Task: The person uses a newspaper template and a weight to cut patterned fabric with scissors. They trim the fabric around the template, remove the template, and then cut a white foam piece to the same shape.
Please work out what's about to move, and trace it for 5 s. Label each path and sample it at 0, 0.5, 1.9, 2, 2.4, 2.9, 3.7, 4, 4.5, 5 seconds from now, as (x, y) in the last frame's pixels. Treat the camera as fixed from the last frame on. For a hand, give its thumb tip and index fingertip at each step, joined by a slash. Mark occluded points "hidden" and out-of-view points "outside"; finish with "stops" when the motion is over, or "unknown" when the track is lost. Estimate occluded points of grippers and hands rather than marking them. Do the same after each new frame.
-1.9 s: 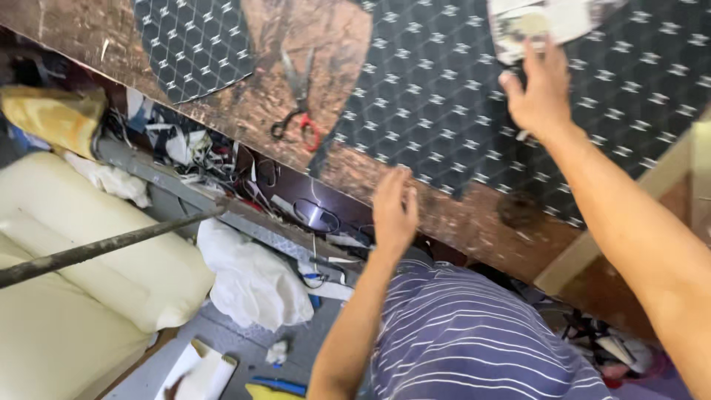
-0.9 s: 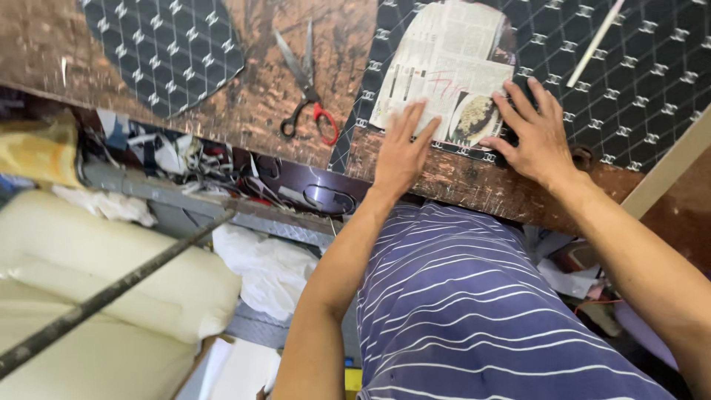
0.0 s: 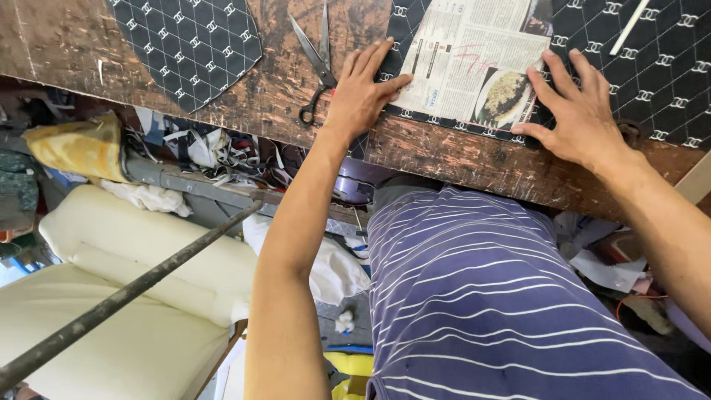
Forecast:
newspaper template: (475, 58) (474, 62) (480, 68) stops
right hand: (516, 134)/(531, 73) (520, 132)/(530, 72) (529, 136)/(538, 73) (528, 136)/(538, 72) (528, 132)/(534, 73) (530, 134)/(536, 73) stops

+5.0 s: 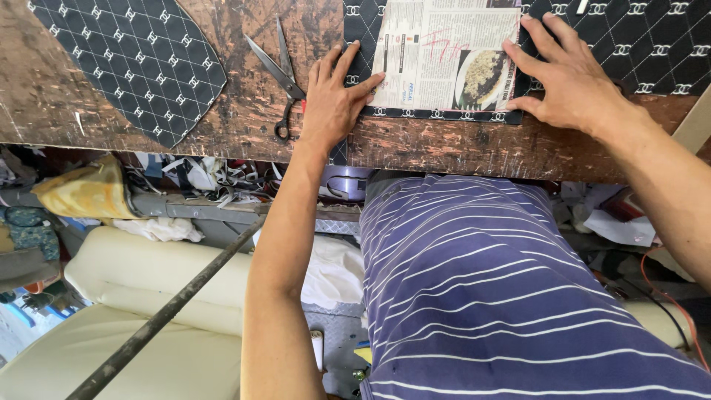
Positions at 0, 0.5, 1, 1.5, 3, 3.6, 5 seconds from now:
left hand: (369, 99)/(381, 77) (414, 90)/(380, 78) (417, 96)/(382, 67) (408, 99)/(385, 60) (417, 89)/(400, 52) (480, 102)/(426, 37) (483, 101)/(441, 45)
right hand: (509, 110)/(507, 45) (510, 110)/(506, 45) (510, 110)/(506, 48) (510, 110)/(507, 48) (510, 110)/(506, 47) (516, 112)/(530, 37) (267, 124)/(250, 91)

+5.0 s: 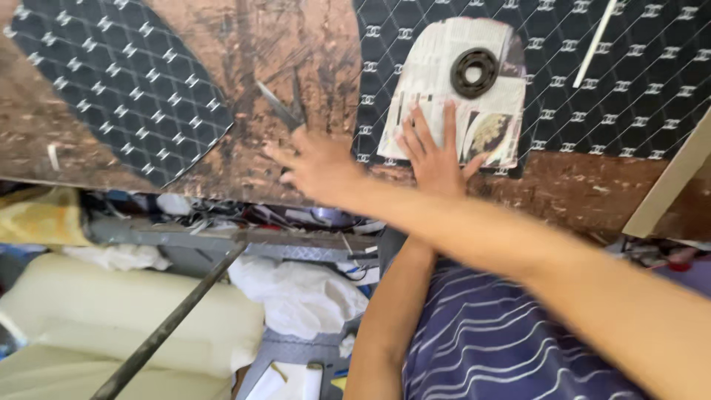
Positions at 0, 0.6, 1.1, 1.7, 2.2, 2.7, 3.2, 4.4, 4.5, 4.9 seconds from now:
red and black handled scissors: (293, 118) (303, 143) (297, 154) (501, 241) (502, 225) (502, 229) (504, 227) (506, 219) stops
left hand: (486, 157)/(451, 105) (481, 166)/(502, 153) (464, 178)/(500, 165) (459, 176)/(501, 166) (459, 174)/(502, 166) (460, 175)/(502, 168) (463, 176)/(502, 168) stops
right hand: (278, 177)/(261, 143) (319, 181)/(298, 136) (330, 199)/(333, 139) (500, 276)/(496, 262) (483, 260)/(493, 251) (482, 260)/(493, 251) (484, 258)/(495, 248) stops

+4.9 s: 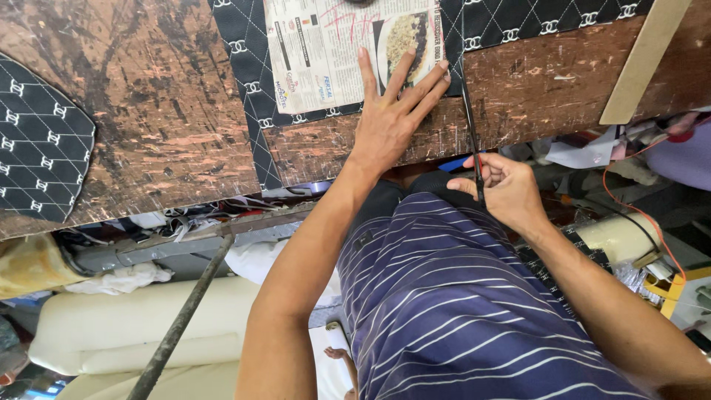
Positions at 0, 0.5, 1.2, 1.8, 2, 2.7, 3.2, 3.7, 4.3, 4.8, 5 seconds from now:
red and black handled scissors: (472, 139) (474, 141) (470, 119) (466, 99) (465, 94) (461, 68) (461, 43) (462, 35) (466, 14) outside outside
left hand: (407, 103)/(447, 74) (409, 102)/(449, 76) (411, 108)/(447, 77) (415, 112)/(445, 81) (416, 114)/(446, 81) (415, 121)/(445, 87) (417, 124)/(443, 93) (414, 125)/(437, 88) (428, 1)/outside stops
right hand: (453, 184)/(464, 171) (455, 183)/(466, 172) (451, 164)/(460, 149) (449, 146)/(456, 134) (449, 143)/(456, 132) (448, 116)/(452, 103) (450, 97)/(453, 85) (454, 94)/(457, 83) (460, 77)/(464, 64) (472, 60)/(471, 46) (481, 55)/(480, 44)

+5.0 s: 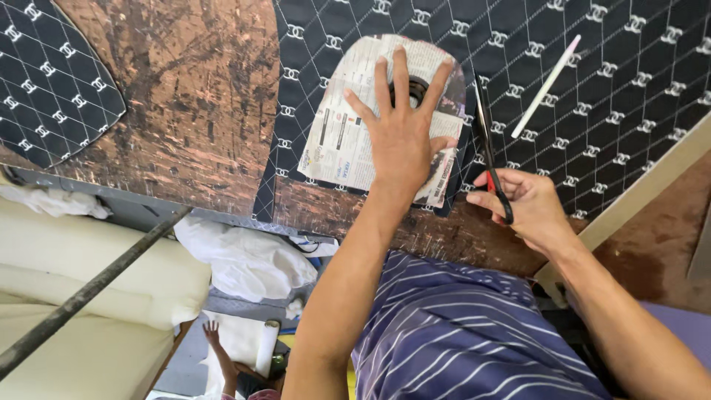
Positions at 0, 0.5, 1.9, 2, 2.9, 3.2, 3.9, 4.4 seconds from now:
red and black handled scissors: (489, 153) (498, 141) (540, 99) (534, 107) (547, 103) (542, 93) (539, 74) (525, 53)
left hand: (454, 144)/(449, 63) (456, 145)/(451, 64) (457, 146)/(447, 54) (459, 148)/(451, 55) (460, 148)/(450, 53) (460, 149)/(434, 52) (460, 145)/(415, 46) (462, 145)/(417, 45)
right hand: (473, 197)/(476, 185) (489, 191)/(488, 177) (557, 157)/(558, 134) (544, 166)/(548, 144) (558, 159)/(562, 137) (555, 148)/(561, 128) (552, 124)/(556, 105) (547, 102)/(547, 79)

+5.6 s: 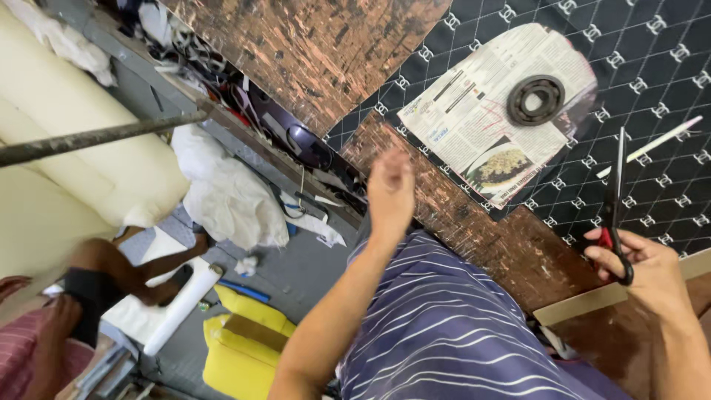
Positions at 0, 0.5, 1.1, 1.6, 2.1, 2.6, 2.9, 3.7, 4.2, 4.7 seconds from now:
newspaper template: (498, 113) (498, 113) (414, 116) (403, 65) stops
red and black handled scissors: (614, 206) (594, 202) (513, 220) (425, 207) (418, 195) (417, 195) (419, 198) (436, 192) (449, 191) (468, 182)
round metal bearing weight: (534, 101) (534, 101) (448, 137) (427, 90) (427, 90) (427, 90) (427, 90) (427, 90) hidden hidden
black patterned fabric piece: (450, 47) (448, 41) (476, 29) (499, 44) stops
left hand: (408, 164)/(400, 147) (430, 156)/(432, 155) (338, 91)/(339, 92) (398, 68)/(405, 45) (421, 163)/(468, 116) (418, 164)/(466, 119) (418, 165)/(467, 119) (416, 163)/(469, 111) (416, 163)/(470, 106) (420, 164)/(471, 95)
right hand: (589, 251)/(590, 233) (567, 243)/(572, 227) (492, 256)/(496, 244) (392, 230)/(400, 223) (382, 201)/(394, 200) (380, 199)/(394, 203) (382, 204)/(396, 206) (398, 210)/(411, 205) (413, 213)/(425, 207) (437, 213)/(446, 207)

